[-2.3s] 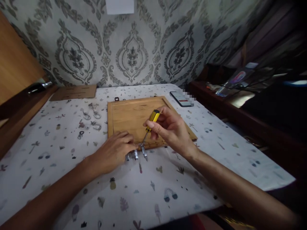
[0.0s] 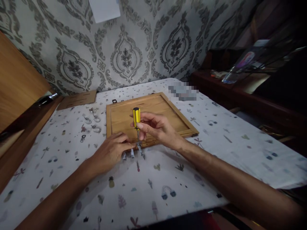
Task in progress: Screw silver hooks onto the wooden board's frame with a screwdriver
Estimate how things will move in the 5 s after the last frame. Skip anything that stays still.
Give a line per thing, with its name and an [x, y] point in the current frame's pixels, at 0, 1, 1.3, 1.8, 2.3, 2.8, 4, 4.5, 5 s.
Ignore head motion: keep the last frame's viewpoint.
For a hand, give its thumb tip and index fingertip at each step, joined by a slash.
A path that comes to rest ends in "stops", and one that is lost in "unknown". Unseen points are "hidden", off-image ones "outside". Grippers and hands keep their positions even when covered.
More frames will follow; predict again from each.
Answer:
yellow and black screwdriver: [137, 123] [144, 124] [142, 126] [142, 128] [144, 128] [145, 127] [147, 124] [141, 128] [139, 126]
right hand: [135, 127]/[136, 125] [136, 126]/[143, 128] [135, 128]/[146, 132] [133, 134]/[144, 131] [134, 134]/[145, 130] [137, 132]/[146, 129] [138, 126]/[151, 126] [134, 131]/[142, 129] [133, 132]/[137, 129]

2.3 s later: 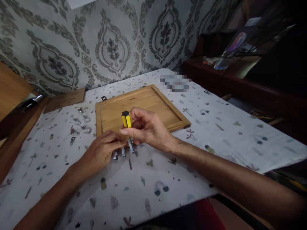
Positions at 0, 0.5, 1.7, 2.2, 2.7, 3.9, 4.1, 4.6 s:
yellow and black screwdriver: [128, 125] [128, 125] [131, 121] [126, 125] [124, 124] [121, 121] [121, 124] [119, 124]
right hand: [116, 134]/[131, 127] [117, 131]/[131, 126] [119, 124]/[136, 122] [116, 130]/[127, 126] [116, 131]/[123, 126] [113, 127]/[119, 122] [111, 132]/[124, 126] [111, 131]/[119, 129]

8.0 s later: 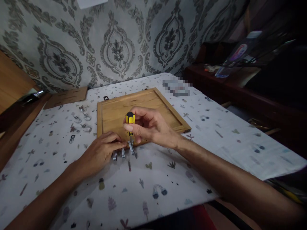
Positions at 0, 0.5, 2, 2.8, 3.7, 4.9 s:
right hand: [120, 131]/[132, 129] [119, 128]/[135, 127] [119, 130]/[133, 128] [121, 130]/[129, 123] [123, 122]/[140, 125] [119, 135]/[139, 126]

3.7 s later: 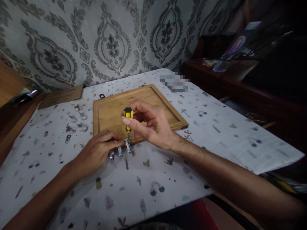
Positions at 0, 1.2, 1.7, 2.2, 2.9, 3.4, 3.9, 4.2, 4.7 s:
right hand: [115, 120]/[134, 122] [111, 134]/[133, 123] [118, 119]/[129, 115] [114, 124]/[125, 119] [112, 131]/[133, 121] [111, 131]/[135, 129] [113, 130]/[128, 131] [114, 128]/[131, 127] [115, 119]/[135, 124]

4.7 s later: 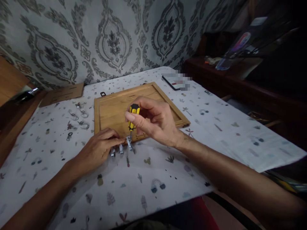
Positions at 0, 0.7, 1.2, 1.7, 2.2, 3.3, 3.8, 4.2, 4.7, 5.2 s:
yellow and black screwdriver: [133, 119] [130, 123] [128, 124] [129, 123] [127, 120] [128, 117] [131, 116] [130, 117] [127, 123] [127, 122]
right hand: [118, 116]/[137, 121] [116, 127]/[130, 129] [114, 130]/[123, 129] [113, 132]/[131, 124] [118, 119]/[119, 118] [123, 110]/[131, 112] [129, 108]/[134, 113] [126, 110]/[133, 114] [116, 129]/[129, 126] [114, 132]/[131, 125]

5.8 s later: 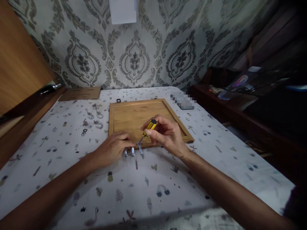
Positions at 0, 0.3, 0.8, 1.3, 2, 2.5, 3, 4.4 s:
left hand: [126, 143]/[137, 148] [127, 146]/[136, 149] [135, 155]/[137, 148] stops
right hand: [141, 134]/[151, 131] [143, 131]/[148, 129] [143, 131]/[149, 130] [142, 130]/[148, 130] [144, 129]/[143, 125] [145, 131]/[147, 129] [145, 131]/[150, 128] [145, 126]/[151, 126]

